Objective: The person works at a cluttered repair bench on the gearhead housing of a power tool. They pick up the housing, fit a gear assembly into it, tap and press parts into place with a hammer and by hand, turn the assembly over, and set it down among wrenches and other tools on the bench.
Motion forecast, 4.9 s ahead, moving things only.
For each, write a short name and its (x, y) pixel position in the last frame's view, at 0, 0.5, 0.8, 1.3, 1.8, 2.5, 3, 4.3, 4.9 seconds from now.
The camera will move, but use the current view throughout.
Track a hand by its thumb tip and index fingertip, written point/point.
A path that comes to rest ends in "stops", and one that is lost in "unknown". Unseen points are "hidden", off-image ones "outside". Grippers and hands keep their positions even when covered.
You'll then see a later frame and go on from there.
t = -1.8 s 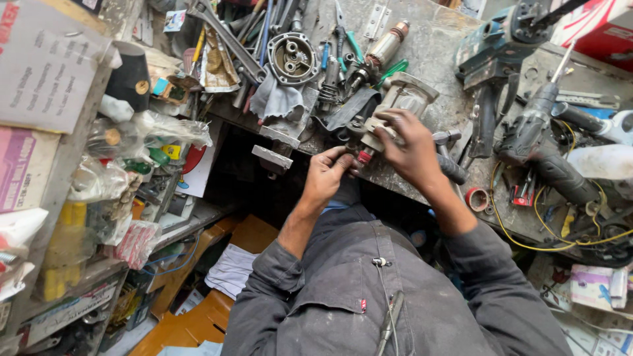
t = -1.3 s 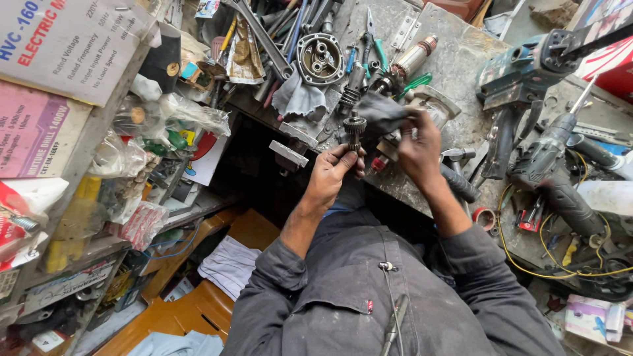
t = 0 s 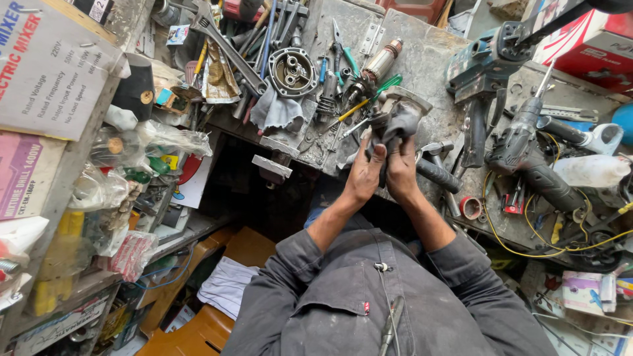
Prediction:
steel gear shaft assembly: (379, 136) (367, 133) (374, 133) (373, 149) (349, 153) (281, 173) (283, 185) (293, 183) (265, 172)
dark grey rag: (398, 124) (383, 142) (394, 147) (399, 162) (379, 155) (322, 176) (310, 193) (311, 200) (281, 190)
left hand: (380, 149)/(382, 129) (380, 142)/(382, 135) (379, 144)/(384, 143) (383, 162)/(387, 154) (350, 156)/(350, 137) (280, 185)/(281, 157) (285, 204)/(290, 174) (300, 207)/(299, 175) (273, 196)/(269, 159)
right hand: (393, 136)/(393, 123) (379, 154)/(379, 147) (404, 147)/(392, 148) (437, 154)/(404, 145) (399, 148)/(388, 164) (355, 173)/(337, 159) (343, 196)/(326, 179) (327, 203)/(323, 196) (280, 186)/(281, 170)

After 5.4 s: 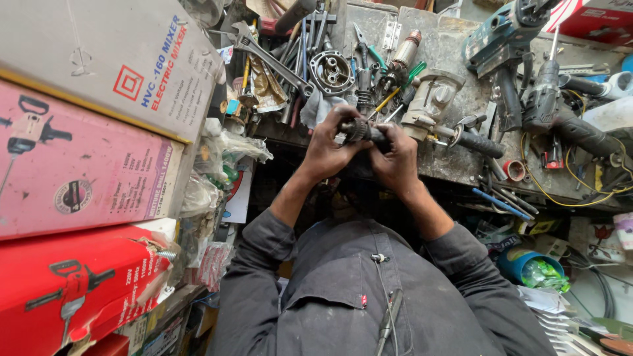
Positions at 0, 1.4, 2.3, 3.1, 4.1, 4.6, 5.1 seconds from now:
steel gear shaft assembly: (358, 130) (316, 120) (342, 139) (339, 144) (364, 148) stops
dark grey rag: (379, 141) (322, 129) (296, 132) (289, 135) (312, 143) stops
yellow-handled screwdriver: hidden hidden (442, 148) (431, 163) (394, 195) (373, 190) (364, 187)
left hand: (370, 144)/(359, 116) (319, 128)/(322, 102) (329, 149)/(350, 130) (337, 154)/(345, 134) (366, 160)/(372, 139) (371, 159)/(373, 134) (370, 155)/(371, 133)
right hand: (368, 140)/(375, 127) (444, 144)/(445, 140) (438, 154)/(450, 155) (422, 166)/(414, 175) (405, 196)/(405, 200) (376, 188)/(376, 192) (359, 182)/(358, 187)

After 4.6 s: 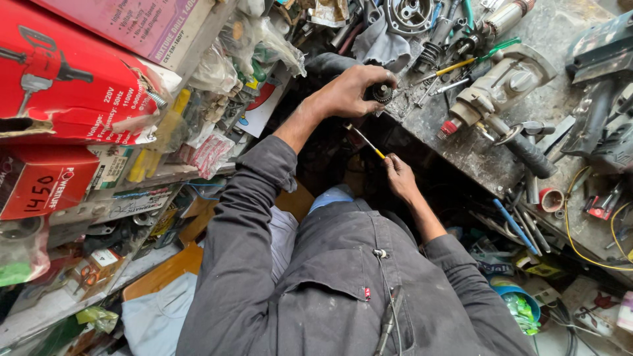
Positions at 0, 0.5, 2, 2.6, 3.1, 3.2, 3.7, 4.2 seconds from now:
steel gear shaft assembly: (381, 92) (381, 88) (375, 80) (377, 84) (379, 81) (377, 82) (377, 79) (386, 68)
dark grey rag: (331, 65) (331, 63) (323, 51) (323, 53) (325, 51) (324, 50) (325, 42) (334, 29)
yellow-handled screwdriver: (375, 149) (367, 142) (339, 117) (327, 110) (372, 141) (362, 131) (360, 123) (366, 117)
left hand: (383, 110)/(397, 82) (384, 104)/(395, 78) (374, 103)/(388, 71) (367, 103)/(387, 74) (372, 99)/(386, 72) (373, 96)/(386, 72) (399, 84)/(383, 65) (402, 63)/(388, 54)
right hand: (378, 148)/(377, 153) (364, 135)/(361, 139) (328, 92)/(322, 98) (325, 91)/(303, 95) (358, 144)/(355, 148) (365, 141)/(365, 142) (350, 117)/(359, 116) (352, 109)/(360, 108)

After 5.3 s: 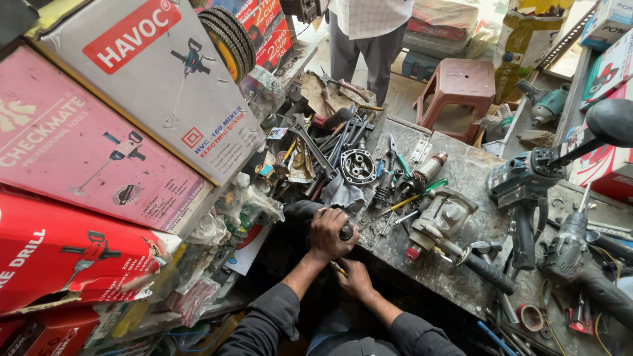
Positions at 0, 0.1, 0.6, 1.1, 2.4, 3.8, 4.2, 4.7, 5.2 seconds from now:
steel gear shaft assembly: (346, 231) (347, 231) (346, 222) (345, 218) (346, 214) (345, 224) (347, 220) (343, 230) (343, 235)
dark grey rag: (302, 212) (303, 211) (304, 198) (303, 193) (308, 186) (303, 203) (304, 196) (297, 212) (298, 221)
yellow-handled screwdriver: (339, 269) (340, 269) (339, 257) hidden hidden (331, 260) (337, 268) (344, 278) (409, 315)
left hand: (358, 225)/(347, 221) (359, 226)/(349, 220) (356, 216)/(347, 210) (353, 211)/(344, 206) (354, 207)/(346, 201) (357, 218)/(346, 214) (358, 212)/(348, 206) (356, 224)/(342, 219) (356, 227)/(343, 225)
right hand: (328, 263)/(327, 252) (329, 262)/(328, 254) (326, 251)/(326, 245) (316, 238)/(314, 210) (359, 203)/(343, 189) (312, 245)/(316, 217) (305, 230)/(310, 202) (332, 281)/(341, 282) (391, 308)/(397, 317)

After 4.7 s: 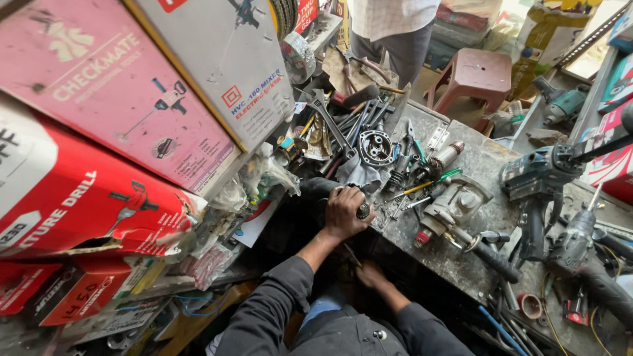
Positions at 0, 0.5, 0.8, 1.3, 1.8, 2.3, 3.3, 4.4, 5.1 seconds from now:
dark grey rag: (318, 189) (318, 194) (320, 197) (320, 199) (321, 200) (320, 197) (320, 199) (325, 200) (320, 196)
yellow-handled screwdriver: (354, 258) (418, 297) (455, 293) (471, 307) (482, 305) (481, 296) (479, 292) hidden hidden
left hand: (376, 205)/(363, 200) (376, 208)/(363, 205) (386, 221)/(368, 213) (386, 217)/(373, 210) (388, 215)/(375, 209) (385, 218)/(374, 206) (376, 224)/(371, 205) (380, 225)/(378, 207) (374, 222)/(369, 206)
right hand: (343, 260)/(350, 261) (401, 289)/(405, 298) (456, 295)/(445, 291) (467, 305)/(468, 293) (478, 302)/(492, 287) (475, 287)/(484, 272) (474, 286)/(482, 267) (482, 280)/(488, 269) (470, 265)/(475, 261)

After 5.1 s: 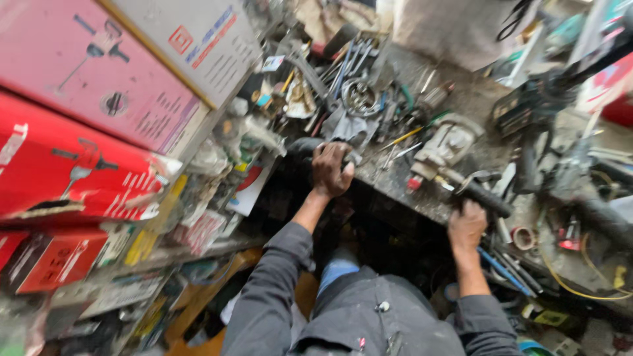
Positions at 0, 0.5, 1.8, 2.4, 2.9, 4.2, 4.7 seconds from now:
dark grey rag: (303, 147) (302, 150) (287, 144) stops
large adjustable wrench: (310, 76) (310, 76) (300, 66) (311, 59) (398, 157) (367, 180) (382, 199)
left hand: (355, 162)/(350, 148) (356, 164)/(351, 149) (320, 51)/(317, 54) (323, 76)/(321, 73) (381, 197)/(378, 181) (334, 156)/(344, 144) (330, 137)/(352, 149)
right hand: (458, 198)/(462, 193) (463, 205)/(471, 199) (433, 202)/(441, 196) (416, 169)/(421, 163) (394, 132)/(382, 131) (358, 189)/(366, 165) (356, 184)/(364, 169)

